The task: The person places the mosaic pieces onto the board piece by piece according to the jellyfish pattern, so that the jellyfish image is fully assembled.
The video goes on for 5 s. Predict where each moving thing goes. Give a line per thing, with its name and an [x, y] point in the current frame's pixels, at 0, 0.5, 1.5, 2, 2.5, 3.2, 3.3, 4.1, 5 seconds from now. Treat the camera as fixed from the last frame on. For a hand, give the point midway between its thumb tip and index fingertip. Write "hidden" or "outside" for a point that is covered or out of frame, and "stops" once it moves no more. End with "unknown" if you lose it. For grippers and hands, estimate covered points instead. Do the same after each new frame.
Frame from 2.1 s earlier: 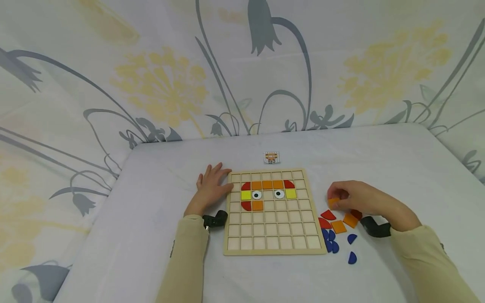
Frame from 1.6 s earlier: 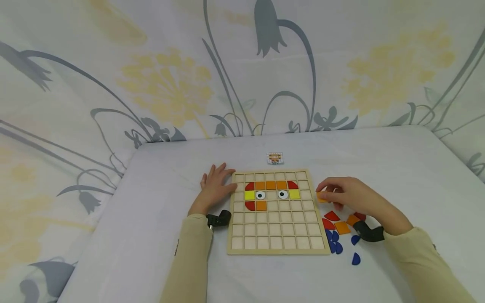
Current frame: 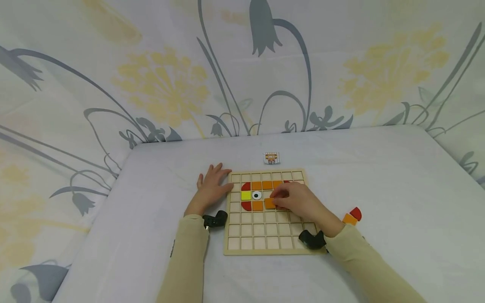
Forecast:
orange square tile: [350, 220] [350, 220] [350, 220] [350, 220] [350, 220] [347, 214] [345, 210] [335, 208] [294, 200]
right hand: [273, 199] [272, 202] [291, 193] [313, 192] [335, 206] [343, 216] [341, 212] [330, 203] [296, 195]

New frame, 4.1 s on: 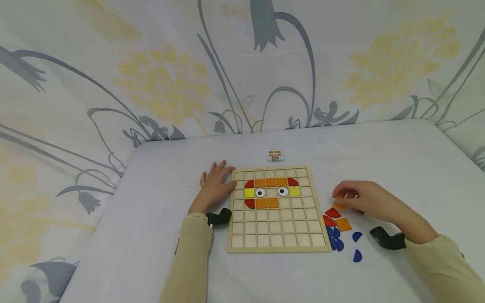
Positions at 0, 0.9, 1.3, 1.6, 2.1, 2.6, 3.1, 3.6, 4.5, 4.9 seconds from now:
orange square tile: [339, 206] [298, 198] [288, 201] stops
red quarter-circle tile: [360, 209] [360, 209] [360, 209] [360, 209] [360, 209] [360, 209] [360, 209] [360, 209] [351, 200] [342, 195]
right hand: [334, 200] [300, 193] [290, 197] [289, 199] [288, 199] [289, 198] [312, 192] [349, 191] [350, 202] [342, 196]

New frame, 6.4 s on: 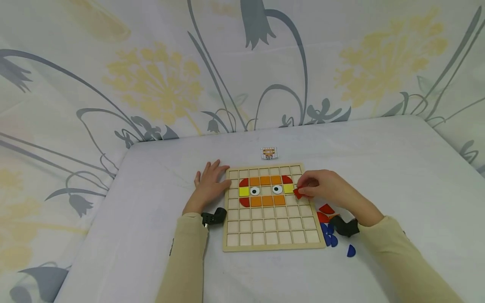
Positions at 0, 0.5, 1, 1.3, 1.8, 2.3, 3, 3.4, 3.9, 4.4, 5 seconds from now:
red quarter-circle tile: [298, 194] [290, 198] stops
orange square tile: [333, 217] [333, 217] [333, 217] [333, 217] [333, 217] [333, 217] [333, 217] [336, 219] [338, 209] [338, 207] [305, 195]
right hand: [300, 190] [293, 195] [292, 196] [293, 197] [295, 194] [309, 192] [329, 209] [329, 215] [335, 211] [335, 209] [302, 195]

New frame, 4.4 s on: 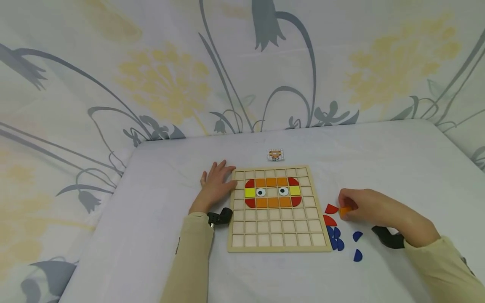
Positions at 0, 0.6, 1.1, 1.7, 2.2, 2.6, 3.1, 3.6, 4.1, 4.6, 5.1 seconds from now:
orange square tile: [345, 210] [312, 197] [285, 209] [275, 213] stops
red quarter-circle tile: [331, 210] [331, 210] [331, 210] [331, 210] [331, 210] [331, 210] [331, 210] [331, 208] [327, 193] [326, 184] [303, 193]
right hand: [341, 212] [308, 197] [283, 204] [276, 210] [277, 209] [286, 204] [315, 195] [327, 205] [326, 195] [325, 187] [300, 191]

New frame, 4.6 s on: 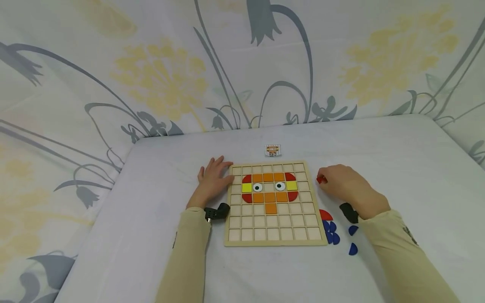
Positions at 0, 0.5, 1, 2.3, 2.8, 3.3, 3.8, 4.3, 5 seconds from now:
red quarter-circle tile: [321, 179] [298, 188] [285, 203] [282, 208] stops
red quarter-circle tile: [326, 215] [326, 215] [326, 215] [326, 215] [326, 215] [326, 215] [326, 215] [323, 211] [320, 194]
right hand: [321, 182] [296, 186] [284, 200] [280, 205] [280, 207] [288, 199] [309, 203] [322, 211] [315, 198]

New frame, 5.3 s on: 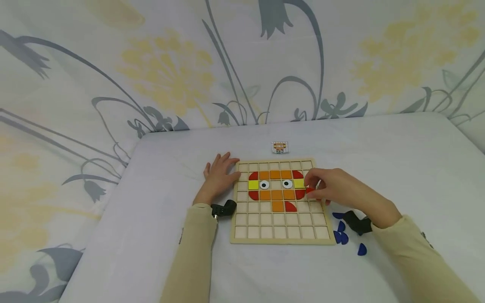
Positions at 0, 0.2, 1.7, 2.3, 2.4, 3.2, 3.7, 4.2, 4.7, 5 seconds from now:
red quarter-circle tile: [309, 191] [291, 194] [267, 208] stops
blue semicircle tile: [362, 250] [362, 250] [362, 250] [362, 250] [362, 250] [362, 250] [362, 250] [357, 247] [352, 247] [349, 244]
right hand: [307, 193] [291, 196] [266, 205] [278, 189] [282, 186] [317, 198] [351, 236] [355, 251] stops

